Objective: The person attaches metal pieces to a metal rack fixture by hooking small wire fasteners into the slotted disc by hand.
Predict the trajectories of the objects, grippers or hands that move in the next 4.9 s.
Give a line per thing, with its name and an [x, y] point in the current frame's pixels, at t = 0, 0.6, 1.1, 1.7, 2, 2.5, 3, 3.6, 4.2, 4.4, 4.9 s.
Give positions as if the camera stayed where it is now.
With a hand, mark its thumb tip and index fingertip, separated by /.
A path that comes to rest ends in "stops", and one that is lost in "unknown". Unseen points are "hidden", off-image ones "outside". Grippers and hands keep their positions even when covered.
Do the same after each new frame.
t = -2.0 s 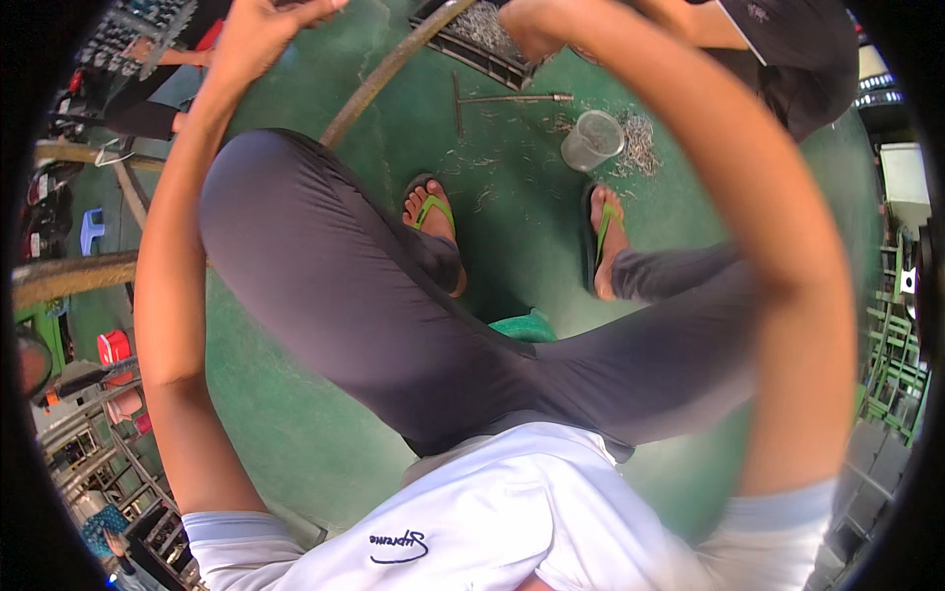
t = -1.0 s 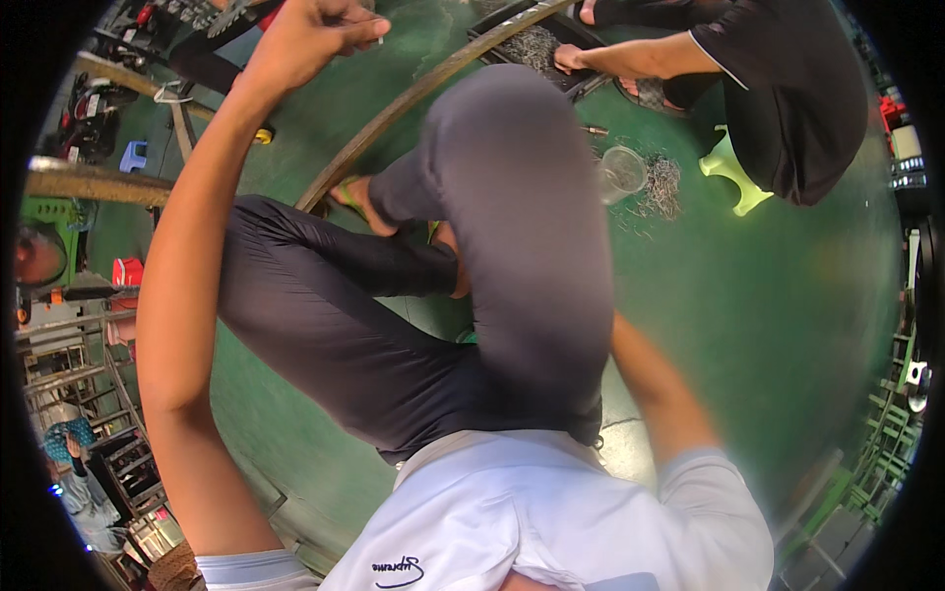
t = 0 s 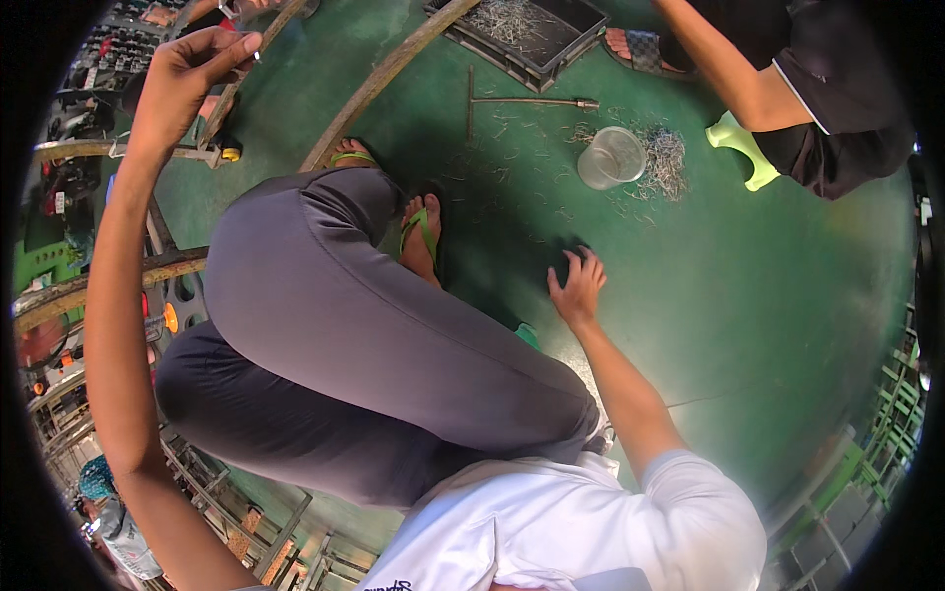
bunch of small shiny metal pieces: [257, 56] [243, 68] [317, 11] [334, 11] [334, 11] [357, 10] [358, 20] [394, 37] [391, 7] [416, 1] hidden
small wire hook: hidden hidden hidden hidden hidden [432, 43] [389, 50] [397, 41] outside outside outside
left hand: [248, 41]/[244, 50] [240, 55]/[234, 67] [309, 13]/[311, 10] [318, 24]/[317, 23] [329, 26]/[322, 33] [352, 20]/[360, 15] [346, 30]/[352, 23] [386, 55]/[388, 46] [395, 16]/[395, 12] [403, 3]/[406, 6] outside
right hand: [550, 270]/[566, 247] [507, 214]/[512, 212] [528, 184]/[537, 185] [511, 202]/[522, 201] [528, 207]/[540, 206] [438, 57]/[441, 50] [388, 58]/[388, 52] [395, 51]/[403, 42] outside outside outside

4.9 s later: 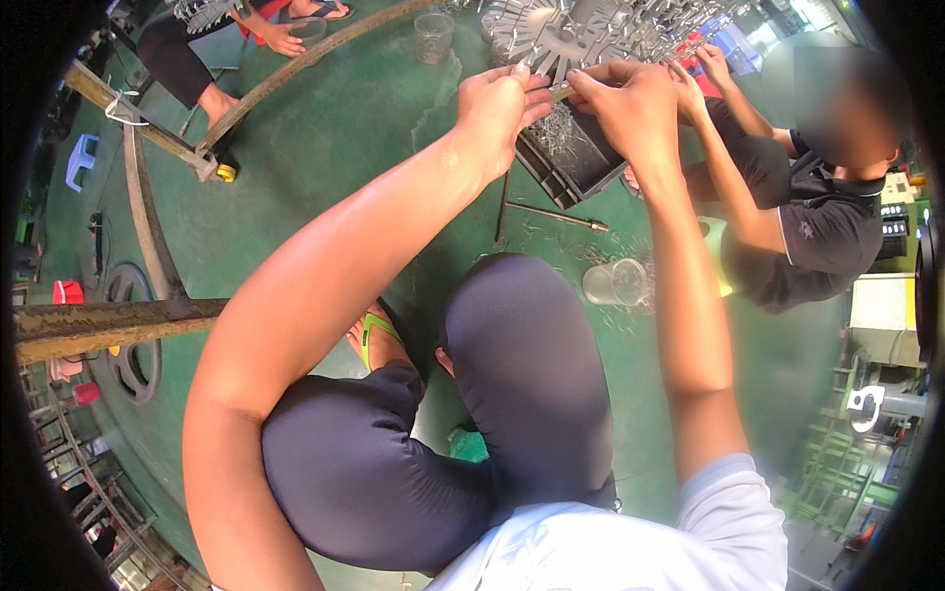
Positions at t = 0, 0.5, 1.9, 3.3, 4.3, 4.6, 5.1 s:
metal rack with slotted disc: [552, 30] [561, 38] [575, 72] [566, 67] [552, 61] [569, 63] [572, 63]
left hand: [523, 68]/[526, 74] [531, 74]/[542, 83] [520, 92]/[530, 106] [529, 100]/[537, 107] [531, 96]/[541, 104] [541, 95]/[557, 104] [538, 101]/[551, 113]
right hand: [578, 76]/[579, 81] [584, 90]/[587, 95] [584, 128]/[598, 126] [569, 115]/[576, 122] [611, 113]/[619, 113] [568, 96]/[579, 102] [564, 97]/[589, 96]

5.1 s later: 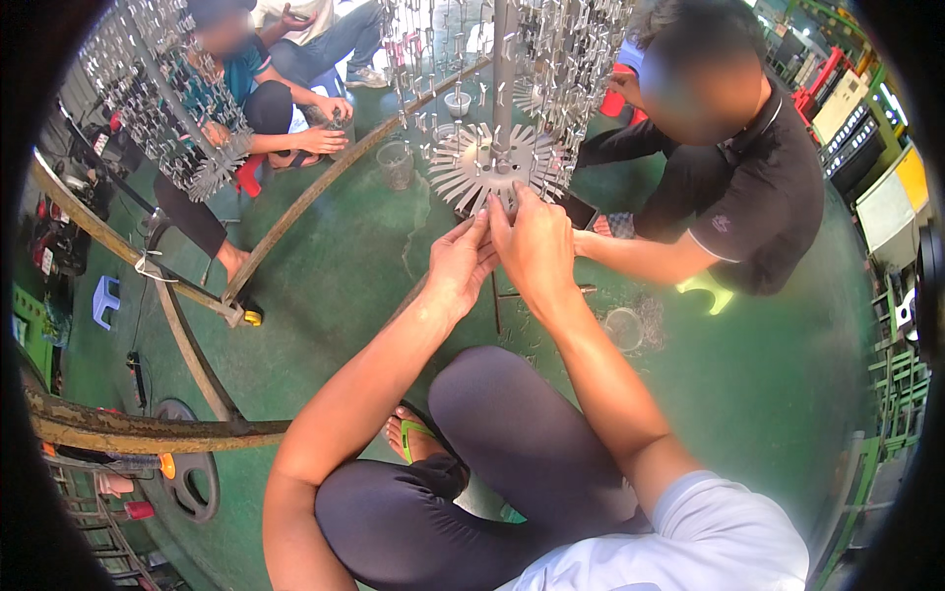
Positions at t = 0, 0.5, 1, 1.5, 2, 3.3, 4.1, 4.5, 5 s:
metal rack with slotted disc: [496, 167] [498, 165] [493, 162] [493, 162] [493, 162] [493, 162] [493, 162] [488, 146] [494, 150]
bunch of small shiny metal pieces: hidden hidden [489, 242] [469, 237] [490, 249] [495, 246] [488, 205] hidden hidden
small wire hook: hidden hidden hidden hidden [600, 377] [499, 253] [506, 196] [502, 175] [509, 182]
left hand: [479, 211]/[495, 215] [471, 237]/[467, 261] [488, 244]/[485, 233] [467, 235]/[458, 225] [483, 245]/[482, 242] [489, 268]/[491, 262] [491, 209]/[484, 212] [466, 187]/[482, 187] [470, 188]/[491, 191]
right hand: [494, 202]/[516, 191] [487, 222]/[495, 242] [493, 294]/[495, 290] [620, 371]/[623, 370] [598, 375]/[608, 371] [502, 269]/[509, 245] [515, 197]/[522, 199] [508, 176]/[516, 176] [517, 183]/[524, 184]

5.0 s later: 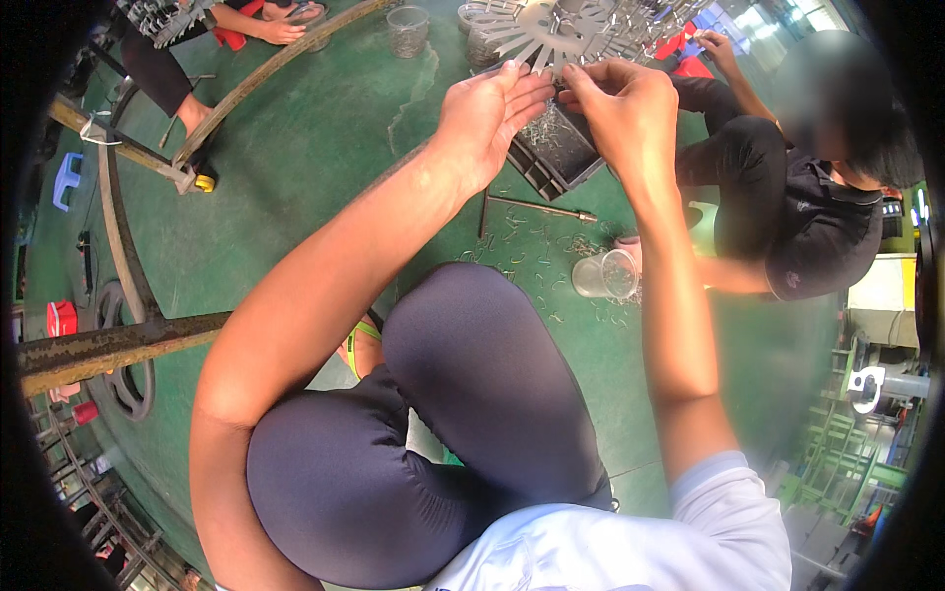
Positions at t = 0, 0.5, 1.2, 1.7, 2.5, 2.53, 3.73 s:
bunch of small shiny metal pieces: hidden hidden hidden hidden [476, 66] [479, 64] [508, 56]
left hand: [511, 59]/[531, 72] [511, 62]/[527, 71] [497, 73]/[515, 80] [501, 75]/[519, 83] [462, 60]/[473, 69] [466, 57]/[476, 67] [510, 78]/[492, 56]
right hand: [574, 72]/[578, 78] [568, 69]/[573, 76] [560, 74]/[571, 84] [564, 78]/[573, 88] [522, 51]/[539, 50] [522, 51]/[538, 51] [536, 269]/[535, 265]

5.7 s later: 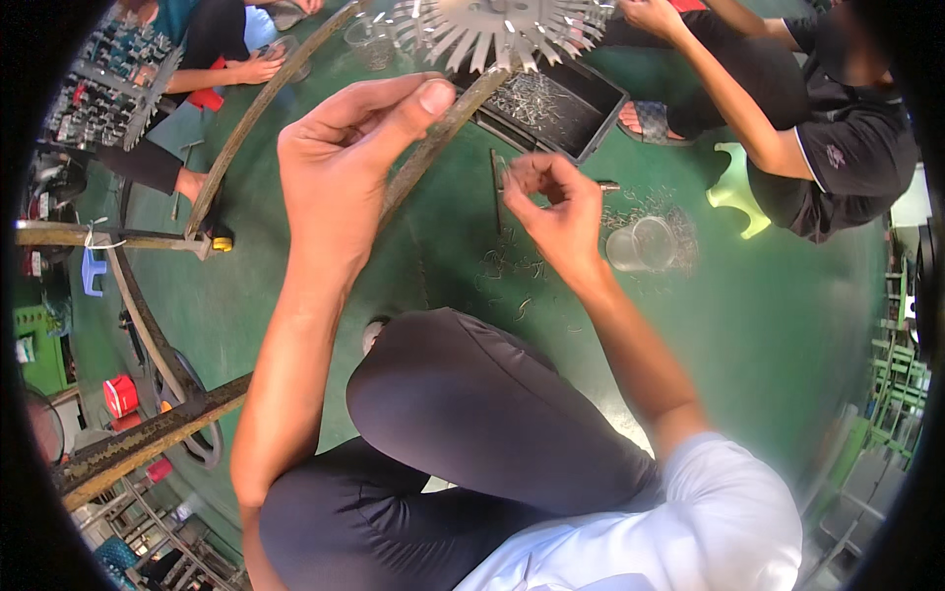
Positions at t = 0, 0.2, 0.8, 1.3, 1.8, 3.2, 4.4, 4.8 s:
bunch of small shiny metal pieces: [446, 81] [430, 79] [458, 87] [479, 95] [497, 68] hidden hidden hidden
small wire hook: [503, 167] [489, 125] [469, 116] [483, 87] [503, 51] [518, 48] [506, 60] [551, 76]
left hand: [452, 101]/[445, 88] [431, 98]/[428, 88] [441, 107]/[436, 89] [476, 118]/[474, 106] [488, 74]/[484, 78] [470, 58]/[494, 56] [462, 63]/[487, 70] [477, 67]/[504, 81]
right hand: [506, 191]/[514, 178] [496, 153]/[506, 129] [477, 137]/[475, 106] [495, 97]/[502, 77] [511, 49]/[527, 56] [529, 51]/[535, 60] [518, 73]/[539, 81] [567, 85]/[577, 87]

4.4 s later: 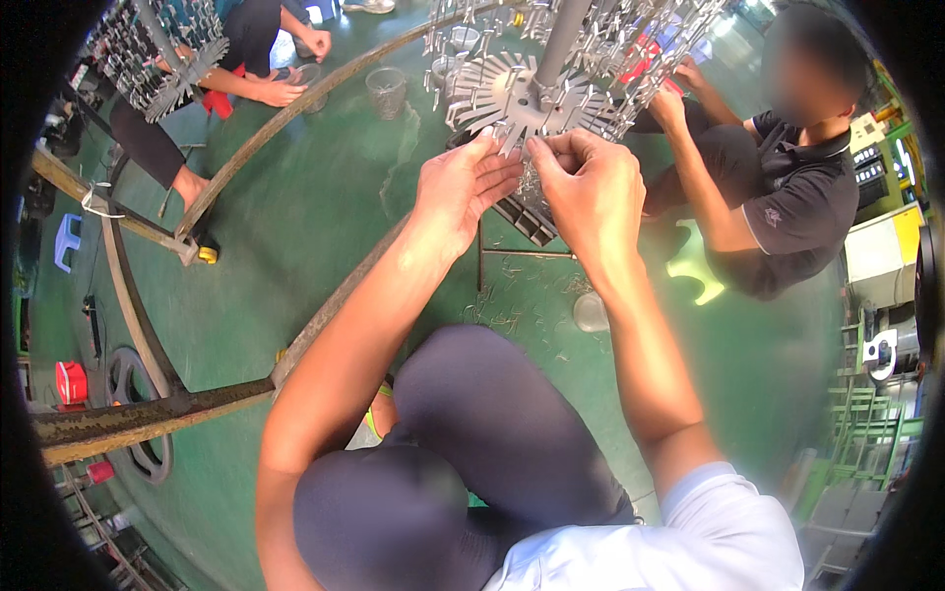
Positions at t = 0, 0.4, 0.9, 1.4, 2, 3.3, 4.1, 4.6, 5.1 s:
metal rack with slotted disc: [533, 100] [543, 110] [534, 110] [532, 109] [506, 92] hidden hidden [530, 91] [530, 91]
small wire hook: [532, 137] [565, 156] [552, 151] [551, 153] hidden hidden hidden hidden hidden
left hand: [490, 132]/[506, 141] [503, 138]/[519, 153] [493, 137]/[518, 153] [488, 136]/[512, 150] [474, 132]/[497, 147] [497, 169]/[482, 144] [475, 164]/[456, 139] [500, 215]/[498, 203] [495, 193]/[490, 182]
right hand: [541, 150]/[552, 158] [577, 165]/[581, 167] [561, 161]/[566, 169] [560, 163]/[569, 172] [564, 161]/[578, 166] [545, 346]/[546, 349] [496, 336]/[497, 330] [478, 332]/[488, 323] [526, 231]/[530, 218]

